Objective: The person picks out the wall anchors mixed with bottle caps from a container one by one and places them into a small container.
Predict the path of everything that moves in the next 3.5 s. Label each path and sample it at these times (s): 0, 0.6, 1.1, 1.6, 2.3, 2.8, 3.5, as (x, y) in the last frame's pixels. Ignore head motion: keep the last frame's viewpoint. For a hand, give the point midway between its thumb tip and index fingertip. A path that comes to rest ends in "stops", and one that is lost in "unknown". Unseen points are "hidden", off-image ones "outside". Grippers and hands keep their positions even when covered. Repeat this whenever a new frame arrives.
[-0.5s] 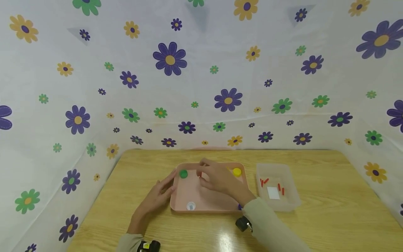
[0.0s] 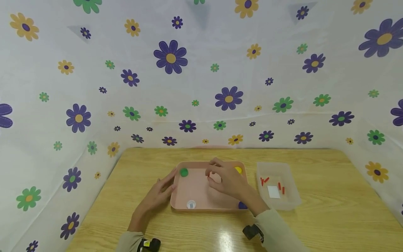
red wall anchor: (208, 176) (219, 180) (229, 179) (244, 171) (266, 163) (275, 165) hidden
right hand: (209, 176) (220, 180) (229, 180) (246, 173) (266, 167) (275, 169) (277, 170)

